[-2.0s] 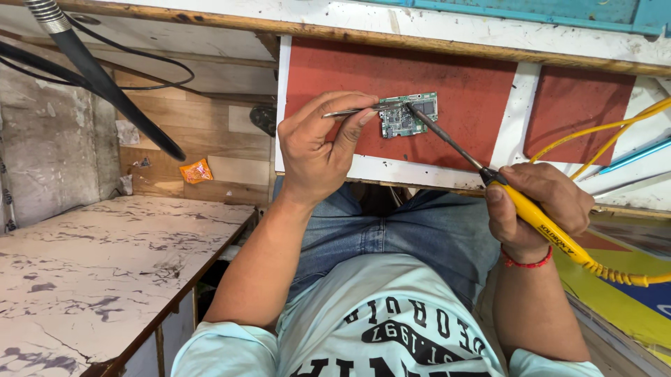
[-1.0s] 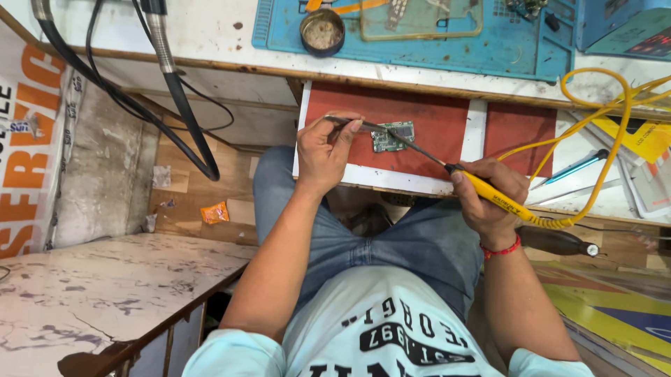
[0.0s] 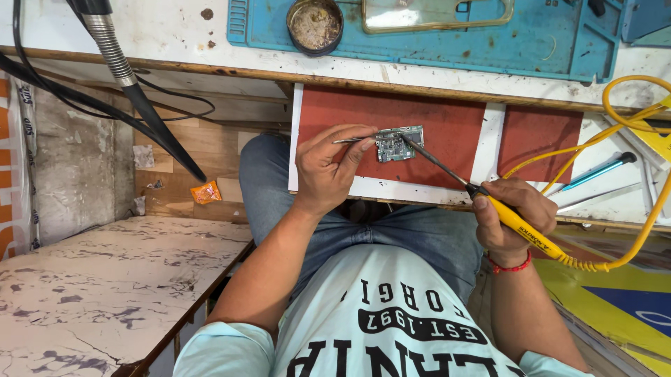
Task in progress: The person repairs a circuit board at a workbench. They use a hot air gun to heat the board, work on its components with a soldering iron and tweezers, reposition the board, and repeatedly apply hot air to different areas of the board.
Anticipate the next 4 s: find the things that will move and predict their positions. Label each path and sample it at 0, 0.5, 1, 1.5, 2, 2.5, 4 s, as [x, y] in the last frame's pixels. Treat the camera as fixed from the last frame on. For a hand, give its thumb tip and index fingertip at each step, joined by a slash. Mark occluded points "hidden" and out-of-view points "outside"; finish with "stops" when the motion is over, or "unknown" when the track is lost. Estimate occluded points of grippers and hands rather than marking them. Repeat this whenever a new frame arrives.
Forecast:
metal tweezers: [365, 137] [364, 139] [363, 140] [355, 146] [357, 153] [361, 155] [359, 149]
left hand: [370, 140]/[369, 130] [369, 142]/[370, 132] [368, 142]/[369, 132] [360, 146]/[359, 137] [364, 155]/[363, 144] [368, 157]/[368, 146] [368, 151]/[369, 139]

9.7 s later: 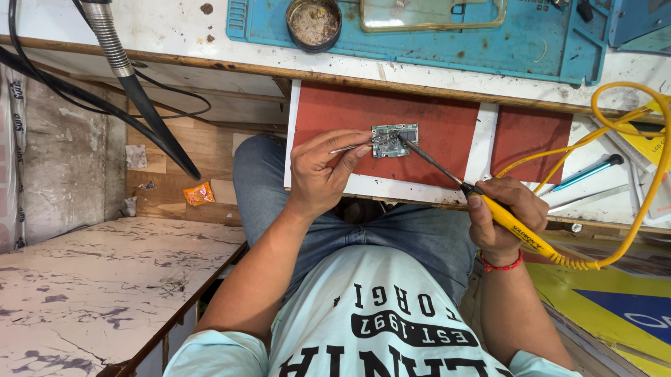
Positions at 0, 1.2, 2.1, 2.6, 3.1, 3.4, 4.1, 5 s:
left hand: [366, 149]/[366, 136] [359, 144]/[360, 132] [359, 141]/[360, 131] [359, 141]/[360, 131] [350, 139]/[351, 129] [360, 143]/[360, 132] stops

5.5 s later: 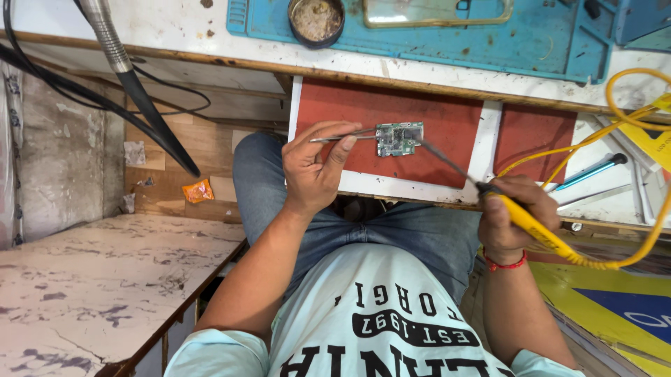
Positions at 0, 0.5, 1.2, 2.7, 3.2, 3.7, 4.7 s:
yellow soldering iron: [516, 213] [500, 208] [491, 207] hidden hidden hidden hidden
metal tweezers: [346, 136] [354, 158] [369, 173] [352, 161] [341, 154] [465, 254] [411, 191]
left hand: [355, 139]/[355, 127] [368, 148]/[370, 133] [367, 147]/[368, 133] [359, 145]/[360, 131] [340, 137]/[346, 129] [423, 220]/[430, 200] [384, 162]/[379, 128]
right hand: [493, 196]/[500, 186] [480, 188]/[487, 185] [471, 189]/[480, 190] unknown

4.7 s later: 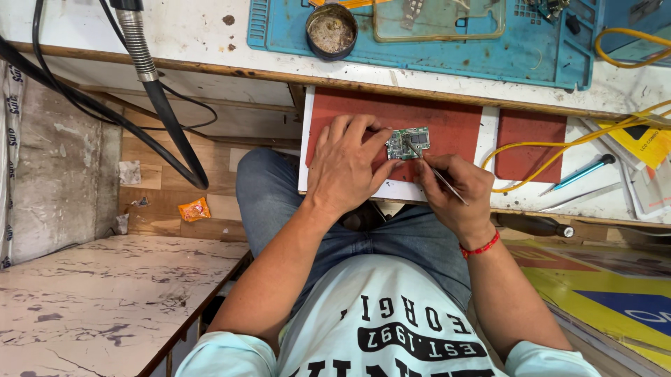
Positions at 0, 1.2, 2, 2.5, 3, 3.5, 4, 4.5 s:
metal tweezers: [438, 175] [439, 174] [499, 164] [519, 147] [494, 130] stops
black hot air gun: [126, 4] [126, 4] [126, 4] outside outside [375, 163] [320, 155] [323, 161]
left hand: [394, 165]/[389, 133] [394, 164]/[389, 133] [392, 160]/[382, 126] outside outside [376, 231]/[350, 220] [362, 150]/[353, 126] [366, 160]/[360, 137]
right hand: [420, 163]/[426, 160] [423, 163]/[427, 162] [479, 157]/[486, 145] [502, 145]/[507, 127] [501, 161]/[514, 140] [405, 173]/[416, 135] [414, 154]/[430, 124] [429, 147]/[424, 121]

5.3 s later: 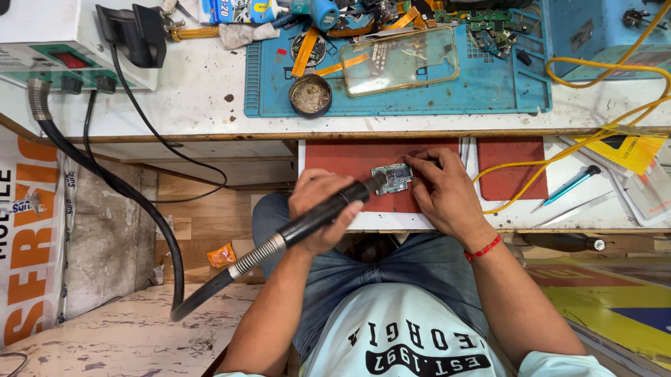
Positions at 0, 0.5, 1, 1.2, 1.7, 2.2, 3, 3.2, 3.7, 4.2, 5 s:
black hot air gun: [328, 212] [324, 210] [326, 214] [326, 215] [325, 213] [325, 211] [315, 201] [323, 204] [312, 204] [309, 209] [328, 218]
left hand: [359, 206]/[349, 182] [360, 207]/[352, 184] [356, 204]/[347, 182] [359, 206]/[348, 181] [353, 200]/[345, 178] [351, 196]/[344, 175] [352, 195]/[344, 174] [354, 198]/[346, 176] [348, 196]/[341, 175] [343, 198]/[339, 177] [356, 203]/[348, 180]

